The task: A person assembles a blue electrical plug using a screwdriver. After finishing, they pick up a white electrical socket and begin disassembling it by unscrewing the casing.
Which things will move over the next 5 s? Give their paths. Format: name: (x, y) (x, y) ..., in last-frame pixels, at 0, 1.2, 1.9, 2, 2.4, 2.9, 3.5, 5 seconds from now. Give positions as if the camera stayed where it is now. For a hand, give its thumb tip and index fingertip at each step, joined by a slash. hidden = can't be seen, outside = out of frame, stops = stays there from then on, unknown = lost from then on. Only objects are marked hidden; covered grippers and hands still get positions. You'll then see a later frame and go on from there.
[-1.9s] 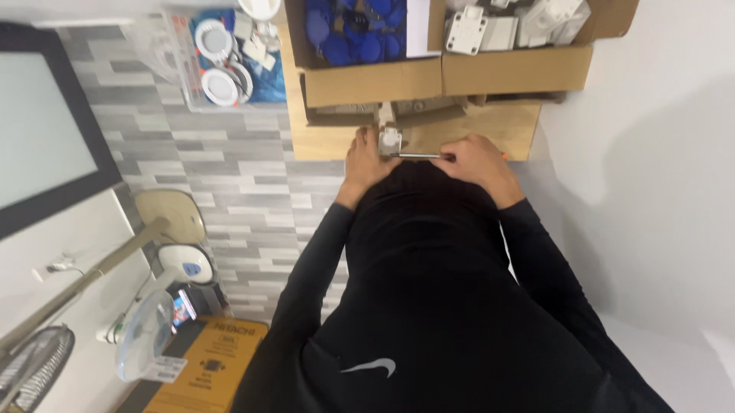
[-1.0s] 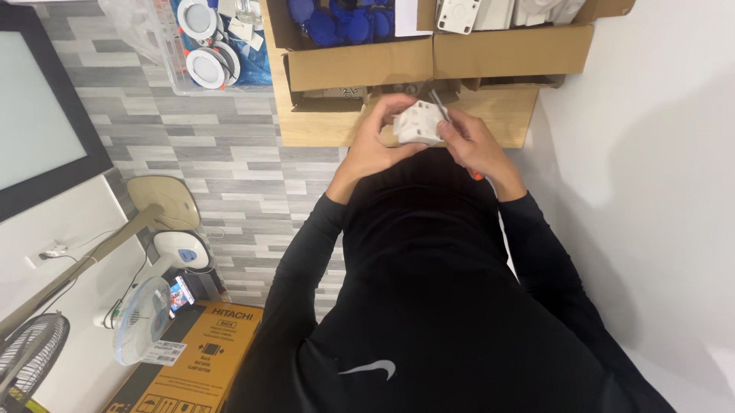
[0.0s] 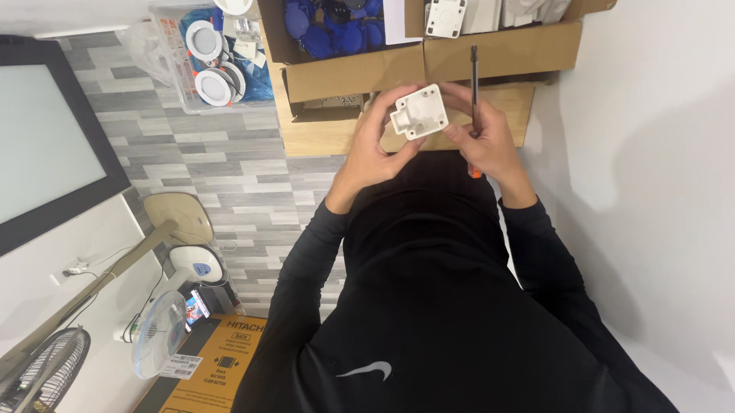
orange-handled screwdriver: (474, 112) (492, 92) (557, 6) (557, 5) (471, 137) (478, 165) (483, 184) (424, 173)
white socket housing: (420, 112) (450, 101) (505, 49) (514, 41) (547, 10) stops
left hand: (426, 139)/(414, 83) (441, 141)/(452, 117) (365, 170)/(367, 161) (350, 175)/(351, 169) (343, 183)/(347, 188) (336, 172)/(343, 176) (287, 113)/(288, 115) (222, 96)/(220, 83)
right hand: (443, 121)/(444, 82) (447, 123)/(463, 76) (567, 16)/outside (564, 17)/outside (464, 143)/(472, 152) (471, 200)/(468, 203) (479, 189)/(477, 191) (412, 178)/(425, 191)

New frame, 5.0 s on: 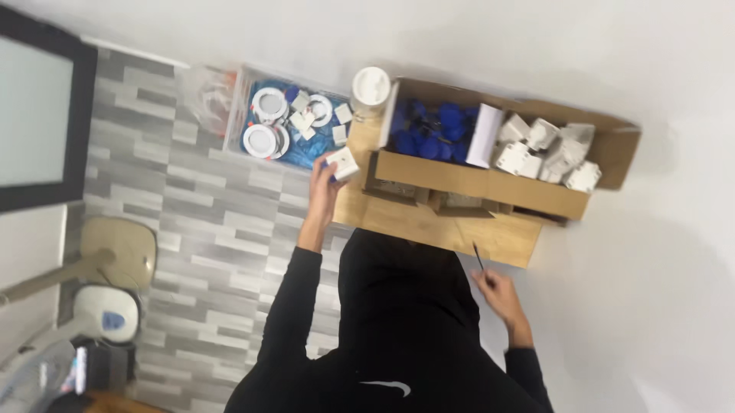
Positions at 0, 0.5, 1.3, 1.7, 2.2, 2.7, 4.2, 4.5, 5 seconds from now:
orange-handled screwdriver: (485, 272) (551, 257) (587, 275) (600, 287) (582, 287) (568, 286) (557, 282) (571, 272) (590, 229)
white socket with blue cover: (341, 164) (529, 244) (570, 265) (580, 274) (559, 265) (553, 264) (540, 259) (552, 250) (553, 242)
small white grommet: hidden hidden hidden hidden hidden hidden (497, 240) (489, 217) hidden
left hand: (335, 162)/(332, 151) (529, 247)/(538, 220) (604, 285)/(611, 273) (598, 303)/(597, 291) (574, 289)/(567, 273) (562, 283)/(560, 269) (503, 245)/(497, 244) (491, 223)/(486, 221) (457, 256)/(450, 256)
right hand: (473, 275)/(481, 289) (505, 266)/(541, 220) (535, 268)/(570, 236) (548, 279)/(578, 245) (543, 279)/(560, 247) (531, 273)/(552, 247) (532, 264)/(554, 248) (544, 257)/(570, 243) (554, 263)/(560, 224)

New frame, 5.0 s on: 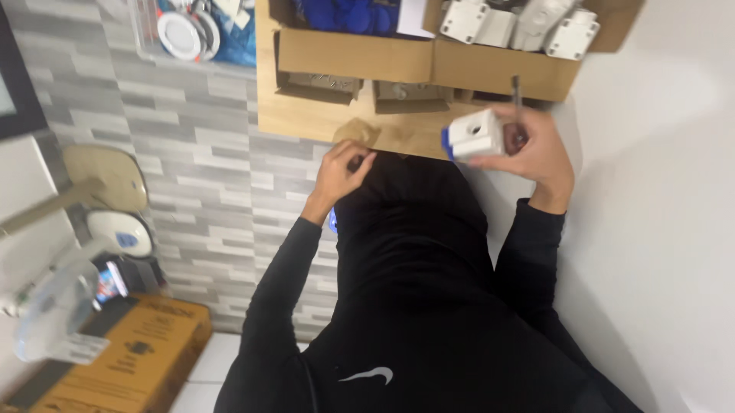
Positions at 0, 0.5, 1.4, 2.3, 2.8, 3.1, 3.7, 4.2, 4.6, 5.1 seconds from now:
orange-handled screwdriver: (518, 117) (374, 167) (342, 159) (355, 175) (397, 186) (408, 191) (426, 166) (425, 165) (436, 166) (438, 169)
white socket with blue cover: (473, 135) (378, 193) (341, 174) (353, 185) (378, 186) (387, 183) (376, 148) (377, 134) (371, 142) (375, 142)
blue plastic stool: (333, 220) (335, 198) (324, 191) hidden hidden hidden hidden hidden hidden hidden
left hand: (377, 156)/(370, 156) (346, 182)/(338, 187) (342, 163)/(320, 169) (324, 126)/(326, 120) (372, 196)/(378, 172) (382, 197)/(391, 168) (383, 157)/(379, 131) (395, 152)/(378, 116) (381, 162)/(367, 128) (386, 156)/(385, 139)
right hand: (472, 162)/(484, 111) (387, 203)/(374, 176) (343, 180)/(339, 169) (355, 199)/(351, 176) (370, 198)/(381, 174) (381, 198)/(396, 174) (422, 173)/(418, 156) (419, 185)/(425, 171) (447, 190)/(454, 180) (463, 184)/(467, 182)

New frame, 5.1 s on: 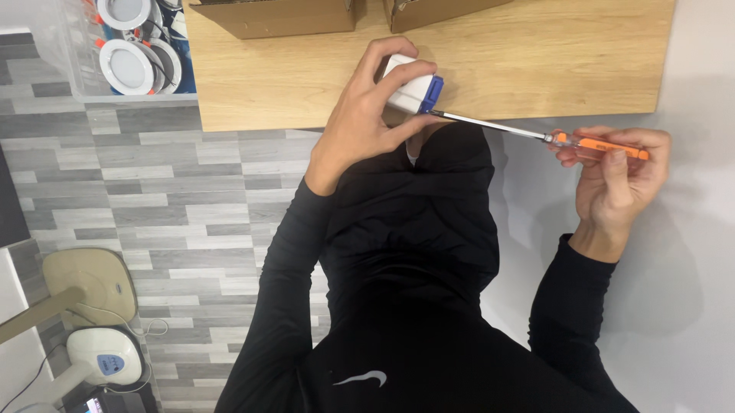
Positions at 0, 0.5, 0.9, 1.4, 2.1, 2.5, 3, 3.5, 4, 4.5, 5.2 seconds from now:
orange-handled screwdriver: (542, 137) (537, 133) (531, 135) (529, 136) (528, 140) (531, 136) (530, 137) (531, 141) stops
left hand: (440, 115)/(432, 68) (441, 114)/(433, 68) (444, 116)/(434, 68) (444, 116)/(435, 69) (444, 119)/(436, 69) (445, 117)/(435, 69) (445, 117)/(434, 69) (445, 117)/(435, 69) (445, 116)/(436, 68) (432, 111)/(436, 69) (422, 113)/(432, 68)
right hand: (616, 143)/(617, 142) (605, 139)/(608, 138) (584, 144)/(581, 140) (571, 165)/(580, 132) (598, 137)/(569, 138) (565, 156)/(583, 150) (570, 155)/(582, 151) (575, 155)/(576, 150) (578, 152)/(582, 146) (583, 143)/(582, 144) (589, 145)/(577, 148)

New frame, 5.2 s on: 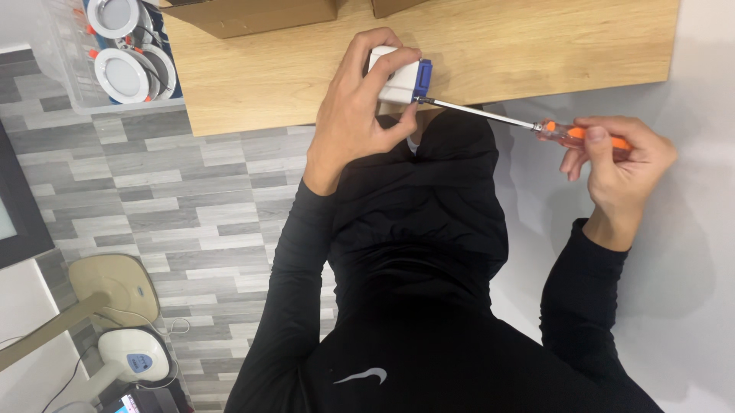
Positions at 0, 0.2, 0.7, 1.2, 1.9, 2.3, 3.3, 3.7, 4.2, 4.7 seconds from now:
orange-handled screwdriver: (533, 125) (535, 124) (534, 123) (532, 123) (537, 118) (546, 117) (566, 92) (558, 103) (541, 112) (536, 110)
left hand: (411, 103)/(415, 55) (412, 103)/(415, 53) (410, 102)/(416, 52) (412, 102)/(416, 52) (421, 95)/(416, 47) (428, 85)/(432, 82) (445, 92)/(413, 44) (444, 95)/(418, 59) (438, 104)/(422, 65) (440, 103)/(430, 66)
right hand: (593, 124)/(581, 127) (583, 137)/(591, 126) (588, 119)/(579, 124) (591, 128)/(579, 119) (569, 137)/(582, 148) (575, 139)/(593, 154) (632, 110)/(632, 105) (627, 114)/(628, 111) (606, 118)/(608, 115) (607, 107)/(586, 110)

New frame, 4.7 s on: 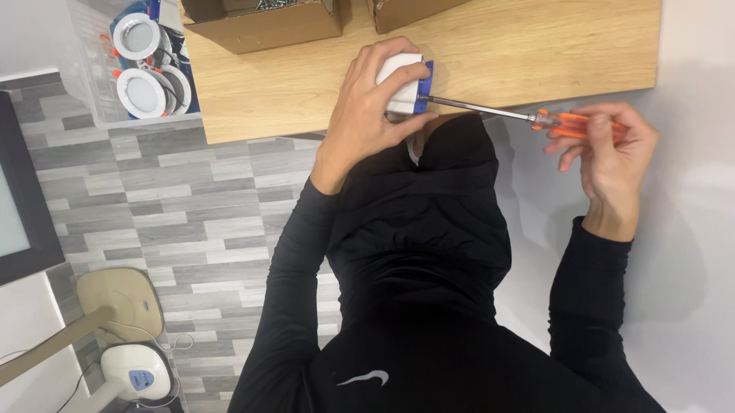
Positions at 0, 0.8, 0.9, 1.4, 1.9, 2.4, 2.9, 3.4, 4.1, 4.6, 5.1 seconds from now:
left hand: (437, 110)/(426, 75) (437, 110)/(426, 73) (437, 111)/(426, 73) (437, 111)/(427, 72) (436, 111)/(427, 71) (437, 112)/(429, 74) (420, 104)/(428, 76) stops
right hand: (595, 111)/(576, 116) (582, 116)/(567, 120) (577, 123)/(574, 118) (585, 103)/(569, 117) (590, 126)/(584, 101) (562, 139)/(587, 125) (580, 117)/(588, 114) (588, 110)/(589, 113) (587, 115)/(595, 114) (584, 117)/(586, 119) (592, 115)/(591, 114)

